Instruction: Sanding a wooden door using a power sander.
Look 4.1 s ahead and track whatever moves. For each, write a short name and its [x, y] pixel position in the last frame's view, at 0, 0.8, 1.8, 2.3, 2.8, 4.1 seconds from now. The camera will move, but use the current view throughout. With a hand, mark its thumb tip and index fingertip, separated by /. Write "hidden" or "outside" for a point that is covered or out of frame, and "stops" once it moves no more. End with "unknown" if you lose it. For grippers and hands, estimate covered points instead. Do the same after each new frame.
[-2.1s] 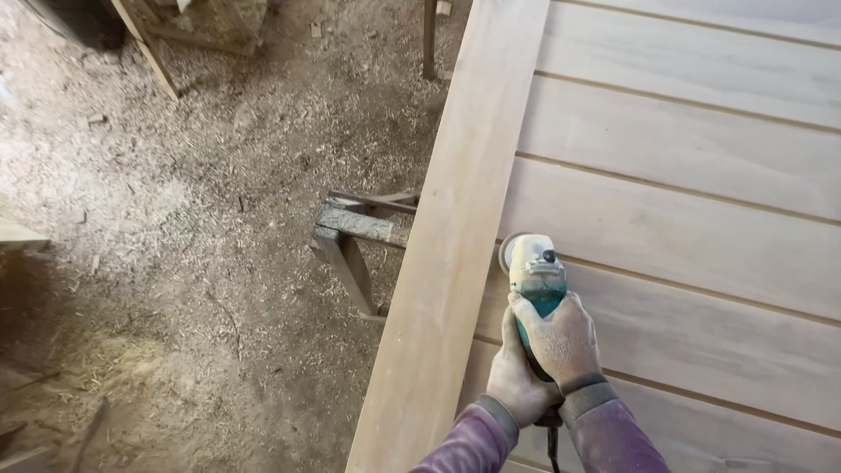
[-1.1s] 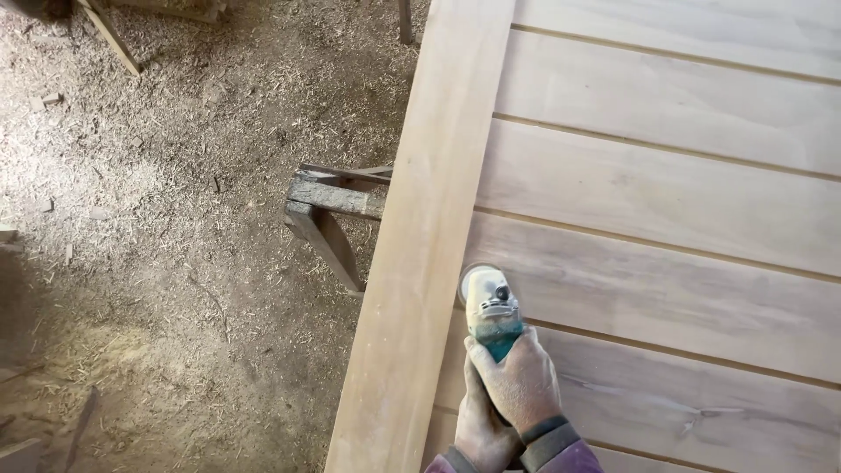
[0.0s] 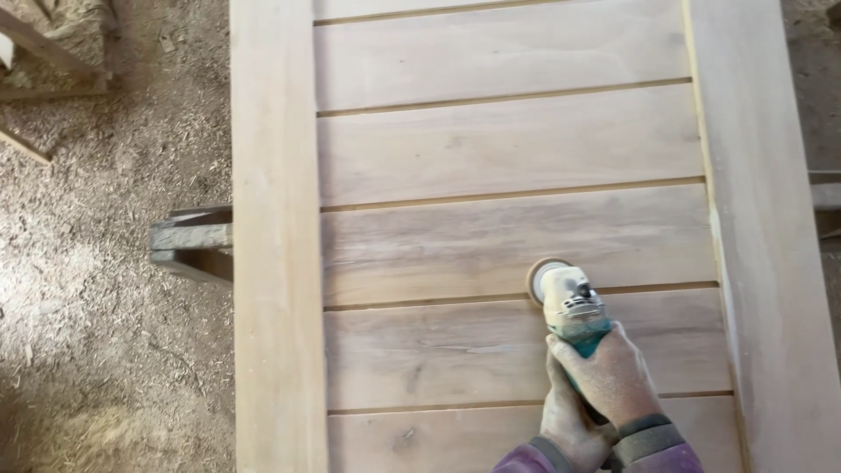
teal corded power sander: [581, 339] [574, 315] [361, 314] [532, 308] [458, 281] [486, 282]
left hand: [636, 417]/[562, 340] [609, 392]/[543, 314] [416, 357]/[366, 323] [567, 376]/[505, 312] [485, 347]/[435, 285] [504, 353]/[448, 288]
right hand: [550, 340]/[594, 337] [545, 308]/[583, 315] [333, 321]/[380, 306] [490, 313]/[532, 304] [426, 279]/[470, 272] [444, 284]/[481, 280]

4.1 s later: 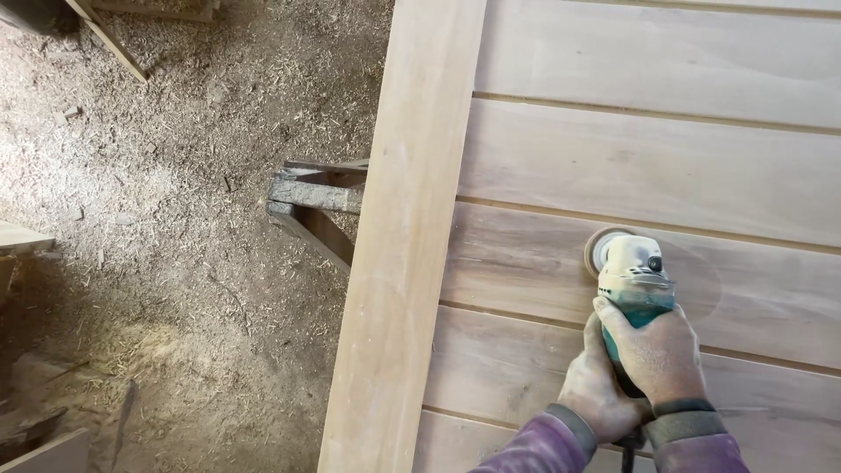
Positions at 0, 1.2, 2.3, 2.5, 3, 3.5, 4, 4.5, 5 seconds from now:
teal corded power sander: [639, 313] [588, 295] [480, 305] [518, 305] [704, 326] outside [607, 277] [809, 318] outside
left hand: [658, 396]/[583, 307] [647, 368]/[568, 304] [532, 368]/[477, 314] [562, 377]/[510, 315] [524, 277]/[498, 228] [526, 275]/[499, 228] [520, 267]/[483, 220] [507, 266]/[474, 225] [510, 264]/[475, 223]
right hand: [590, 305]/[624, 306] [551, 300]/[595, 294] [450, 305]/[501, 298] [485, 313]/[535, 304] [664, 307]/[698, 303] [819, 302]/[837, 326] [585, 276]/[618, 272] [783, 292]/[800, 295] outside

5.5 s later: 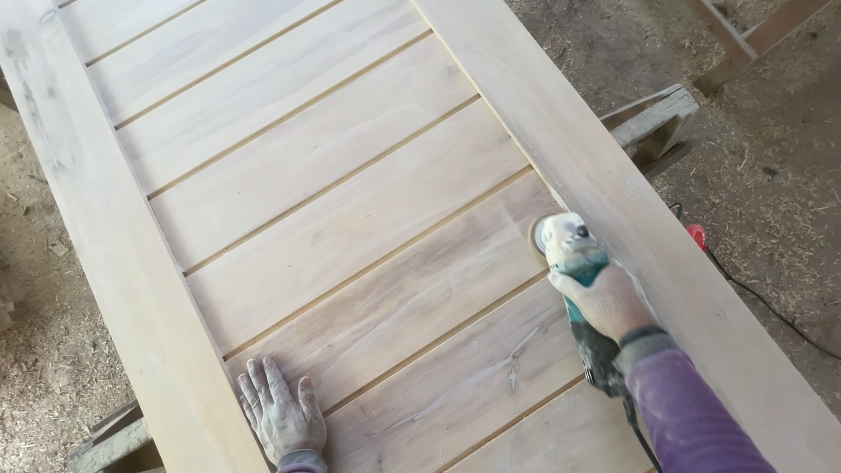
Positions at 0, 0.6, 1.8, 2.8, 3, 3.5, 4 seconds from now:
teal corded power sander: [583, 289] [541, 220] [549, 233] [505, 230] [528, 212] [390, 308] [522, 257]
right hand: [551, 279]/[580, 271] [509, 214]/[546, 207] [514, 225]/[546, 206] [474, 228]/[503, 219] [492, 208]/[525, 200] [374, 320]/[402, 298] [488, 259]/[510, 242]

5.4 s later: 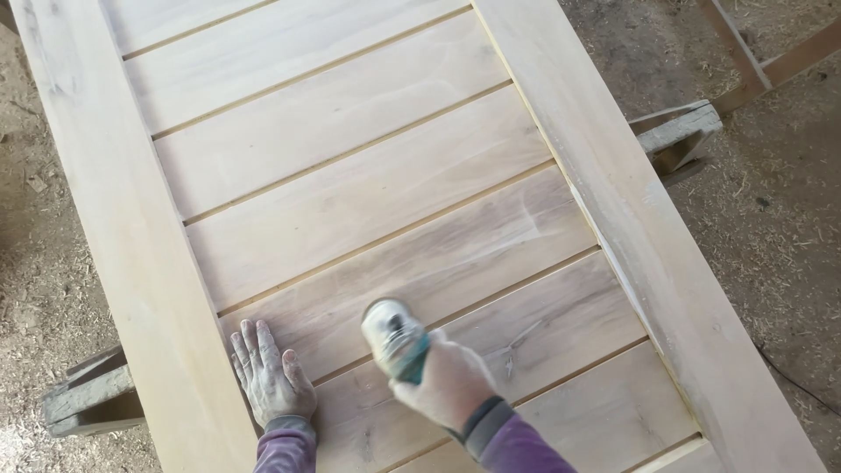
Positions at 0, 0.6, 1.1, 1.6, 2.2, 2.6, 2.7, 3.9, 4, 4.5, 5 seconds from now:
teal corded power sander: [414, 364] [592, 305] [478, 324] [294, 422] [554, 334] [587, 325] [555, 335] [434, 372] [481, 355] [601, 323] [563, 359]
left hand: [289, 348]/[260, 322] [290, 347]/[259, 322] [281, 355]/[256, 327] [160, 389]/[164, 346] [336, 365]/[295, 336] [334, 370]/[293, 335] [329, 375]/[286, 341] [494, 426]/[428, 383] [540, 409]/[475, 360] [673, 405]/[565, 326] [616, 441]/[525, 362]
right hand: [399, 379]/[431, 351] [556, 299]/[580, 291] [445, 318]/[475, 299] [292, 440]/[325, 399] [515, 332]/[546, 313] [549, 313]/[584, 311] [516, 324]/[549, 319] [400, 389]/[440, 361] [449, 363]/[485, 341] [569, 325]/[603, 312] [529, 363]/[564, 351]

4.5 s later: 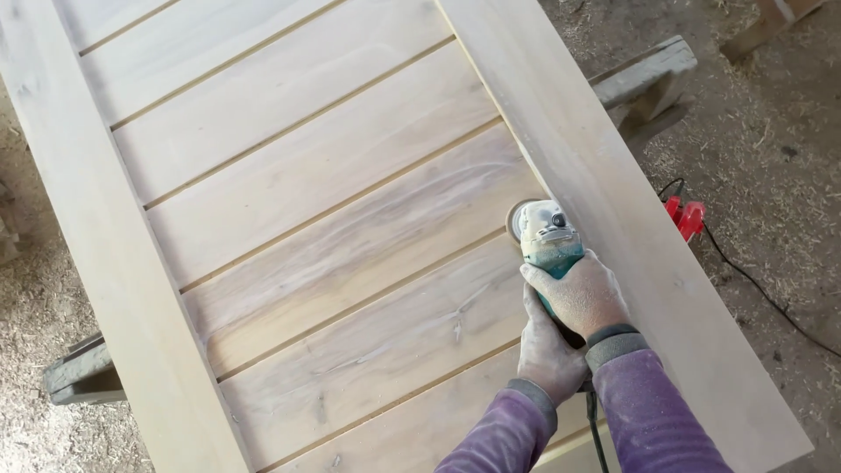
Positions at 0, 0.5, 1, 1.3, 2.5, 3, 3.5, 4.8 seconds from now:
teal corded power sander: [557, 269] [520, 306] [382, 362] [318, 395] outside [430, 455] [559, 399] [478, 419]
left hand: [619, 341]/[523, 274] [566, 379]/[485, 312] [431, 432]/[360, 376] [360, 462]/[298, 410] unknown
right hand: [527, 272]/[565, 262] [486, 311]/[526, 301] [350, 376]/[390, 352] [285, 412]/[337, 380] outside [402, 471]/[448, 438] [523, 402]/[568, 389] [447, 426]/[492, 407]

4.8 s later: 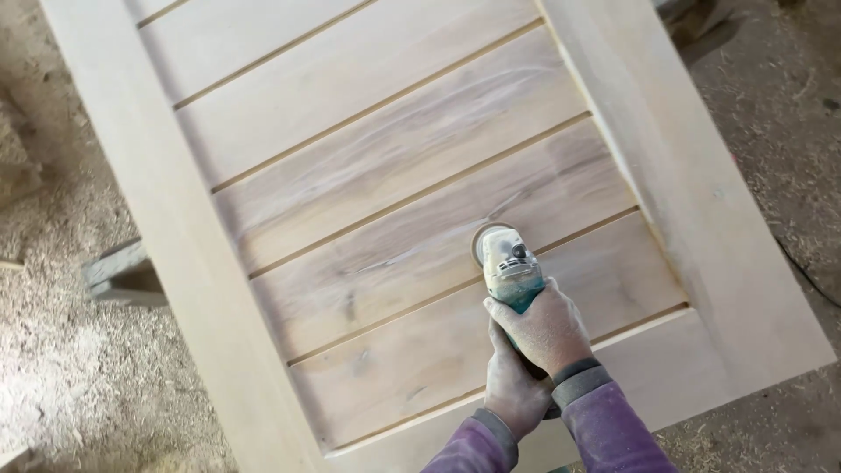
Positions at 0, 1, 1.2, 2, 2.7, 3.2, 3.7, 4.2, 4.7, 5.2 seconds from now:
teal corded power sander: [519, 300] [323, 358] [359, 333] [601, 254] [500, 262] [395, 299] [410, 292] [561, 245] [610, 187] [500, 227]
left hand: [575, 366]/[499, 305] [396, 394]/[346, 363] [423, 369]/[387, 341] [651, 314]/[584, 263] [553, 327]/[487, 272] [448, 352]/[401, 312] [466, 334]/[452, 311] [543, 274]/[596, 257] [653, 252]/[577, 200] [548, 282]/[487, 240]
right hand: [489, 303]/[533, 294] [297, 374]/[342, 343] [332, 353]/[374, 324] [565, 259]/[603, 254] [470, 270]/[513, 259] [365, 311]/[409, 290] [388, 310]/[421, 286] [529, 258]/[576, 241] [576, 186]/[610, 185] [470, 233]/[514, 223]

